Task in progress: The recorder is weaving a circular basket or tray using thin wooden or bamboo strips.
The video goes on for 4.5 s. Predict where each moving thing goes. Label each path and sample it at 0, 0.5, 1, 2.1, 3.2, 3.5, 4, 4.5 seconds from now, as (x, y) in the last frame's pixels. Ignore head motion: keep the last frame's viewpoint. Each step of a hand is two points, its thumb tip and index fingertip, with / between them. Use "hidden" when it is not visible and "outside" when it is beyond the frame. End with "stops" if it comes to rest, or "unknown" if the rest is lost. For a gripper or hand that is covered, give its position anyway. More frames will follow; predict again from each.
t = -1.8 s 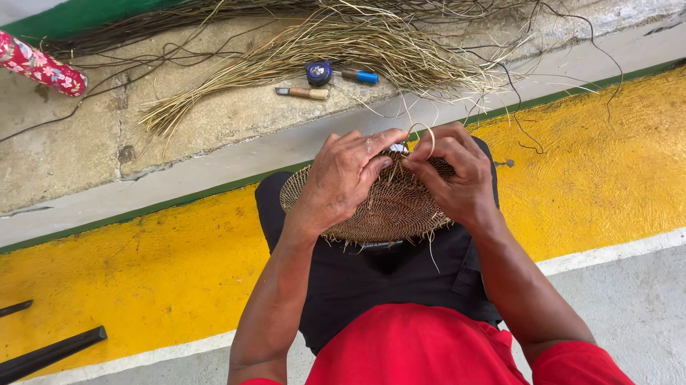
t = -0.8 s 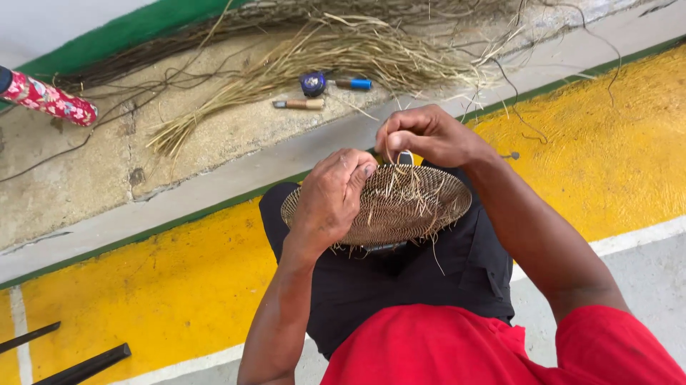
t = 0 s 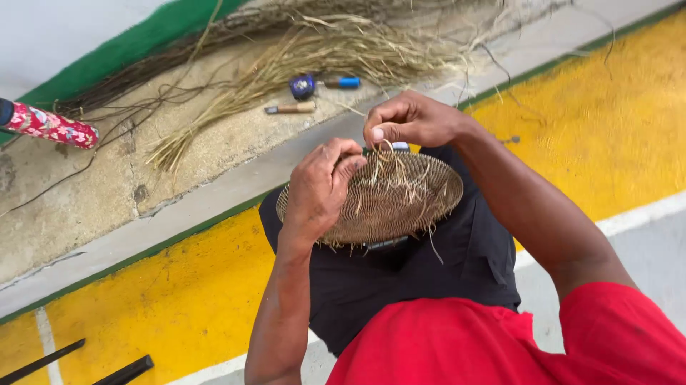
thin pale weaving strip: (387, 145) (364, 133) (399, 117) (395, 132) (372, 131) (383, 144) (370, 128) (387, 122)
left hand: (364, 160)/(356, 153) (366, 154)/(360, 149) (368, 150)/(369, 139) (371, 160)/(378, 134) (375, 173)/(384, 150) (374, 165)/(370, 156) (374, 159)/(372, 153) (371, 153)/(373, 138)
right hand: (370, 129)/(372, 143) (345, 85)/(363, 95) (403, 74)/(399, 87) (384, 164)/(384, 153) (372, 92)/(369, 98) (375, 133)/(379, 145) (345, 72)/(374, 86) (412, 123)/(399, 125)

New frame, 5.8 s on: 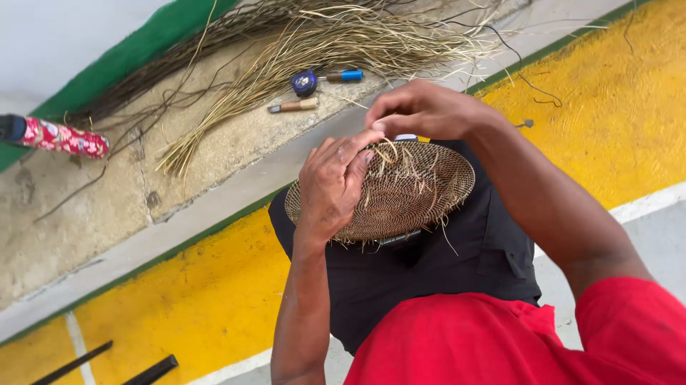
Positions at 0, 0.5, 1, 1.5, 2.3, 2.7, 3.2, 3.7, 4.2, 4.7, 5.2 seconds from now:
thin pale weaving strip: (390, 148) (356, 107) (358, 119) (393, 133) (381, 115) (377, 158) (361, 109) (362, 126) (364, 110) (372, 120) (374, 121)
left hand: (371, 154)/(378, 134) (369, 156)/(372, 135) (367, 151)/(361, 146) (370, 149)/(365, 136) (363, 148)/(369, 130) (364, 152)/(373, 140) (362, 151)/(364, 135) (362, 148)/(363, 142) (369, 148)/(363, 137) (374, 153)/(366, 133) (376, 152)/(364, 126)
right hand: (381, 127)/(373, 126) (360, 83)/(352, 85) (343, 112)/(372, 114) (393, 118)/(389, 117) (378, 144)/(384, 132) (387, 132)/(378, 121) (364, 84)/(359, 86) (341, 93)/(378, 96) (362, 86)/(370, 98) (378, 146)/(379, 133) (374, 144)/(380, 132)

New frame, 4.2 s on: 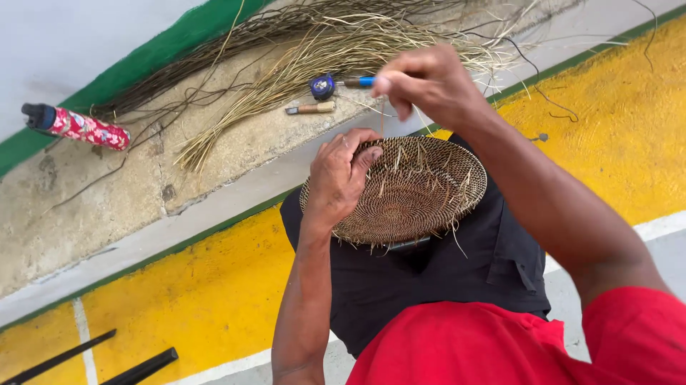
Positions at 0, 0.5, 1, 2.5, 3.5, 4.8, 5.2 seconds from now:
round woven basket tray: (393, 190) (384, 192) (380, 195) (404, 189) (390, 196) stops
thin pale weaving strip: (377, 111) (385, 121) (388, 122) (368, 133) (372, 130) (381, 156) (364, 129)
left hand: (381, 149)/(376, 138) (386, 153)/(379, 134) (388, 153)/(377, 127) (371, 149)/(370, 146) (364, 145)/(367, 128) (365, 155)/(376, 139) (361, 161)/(369, 146)
right hand: (376, 88)/(384, 99) (390, 147)/(392, 134) (386, 145)/(392, 133) (349, 104)/(376, 106) (378, 147)/(380, 135) (393, 135)/(386, 127) (366, 122)/(360, 124)

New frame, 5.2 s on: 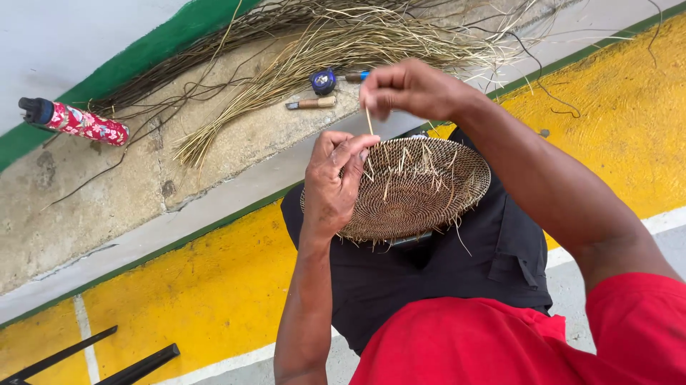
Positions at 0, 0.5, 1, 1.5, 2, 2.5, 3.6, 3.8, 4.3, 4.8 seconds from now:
thin pale weaving strip: (369, 121) (367, 124) (368, 143) (420, 139) (417, 142) (419, 161) (403, 131) (403, 122) (410, 134) (414, 133)
left hand: (366, 153)/(374, 137) (369, 143)/(369, 137) (366, 143)/(368, 133) (403, 149)/(417, 132) (407, 151)/(416, 131) (410, 163)/(426, 151) (404, 144)/(403, 140) (395, 147)/(402, 137) (393, 146)/(405, 132) (395, 146)/(407, 132)
right hand: (371, 113)/(365, 116) (351, 103)/(380, 105) (372, 128)/(368, 128) (434, 153)/(428, 137) (425, 151)/(433, 140) (428, 138)/(417, 129) (392, 100)/(416, 108) (397, 99)/(418, 111) (423, 160)/(416, 146) (429, 154)/(433, 140)

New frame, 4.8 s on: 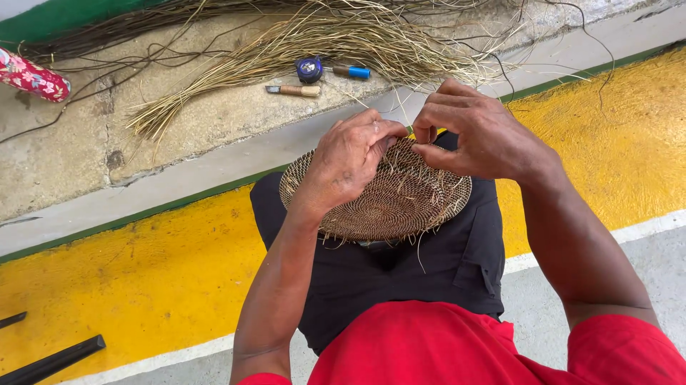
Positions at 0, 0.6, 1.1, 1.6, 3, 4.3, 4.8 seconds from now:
thin pale weaving strip: (409, 130) (414, 134) (409, 138) (410, 138) (415, 175) (394, 147) (399, 149)
left hand: (390, 141)/(403, 129) (395, 143)/(410, 130) (397, 144)/(411, 127) (394, 147)/(413, 127) (391, 178)/(386, 170) (394, 160)/(388, 157) (394, 153)/(392, 148)
right hand: (421, 153)/(427, 140) (428, 151)/(432, 138) (415, 152)/(425, 137) (420, 146)/(425, 139) (423, 168)/(410, 151) (397, 135)/(390, 138) (390, 131)/(414, 134)

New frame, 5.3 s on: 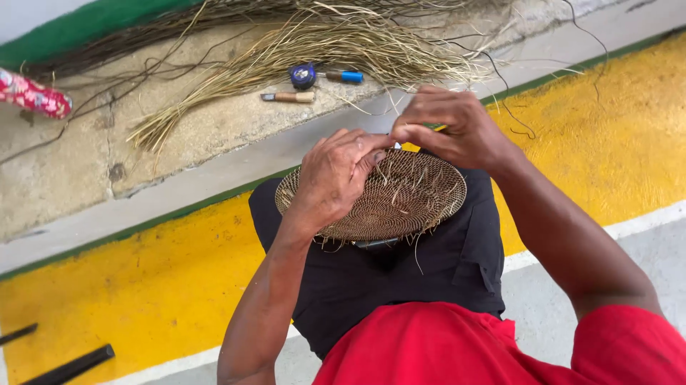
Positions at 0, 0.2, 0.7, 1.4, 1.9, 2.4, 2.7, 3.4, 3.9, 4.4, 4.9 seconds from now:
round woven basket tray: (371, 195) (371, 196) (368, 193) (367, 193) (365, 195) (366, 196) (365, 200) (370, 217) stops
thin pale weaving strip: (394, 147) (401, 163) (397, 138) (393, 141) (391, 149) (394, 153) (393, 164) (402, 203) (395, 170) (389, 169) (394, 180)
left hand: (383, 153)/(389, 142) (380, 155)/(393, 140) (386, 153)/(390, 132) (387, 154)/(393, 133) (389, 152)/(387, 146) (390, 155)/(384, 150) (386, 166)/(381, 156) (385, 208)/(375, 199) (388, 194)/(382, 187) (386, 184)/(383, 178) (377, 199)/(393, 181)
right hand: (400, 134)/(406, 135) (411, 162)/(396, 150) (406, 158)/(412, 142) (399, 157)/(404, 142) (398, 159)/(409, 152) (404, 161)/(409, 153) (399, 171)/(406, 161) (402, 199)/(389, 192) (394, 145)/(391, 148) (381, 154)/(405, 164) (402, 167)/(413, 166)

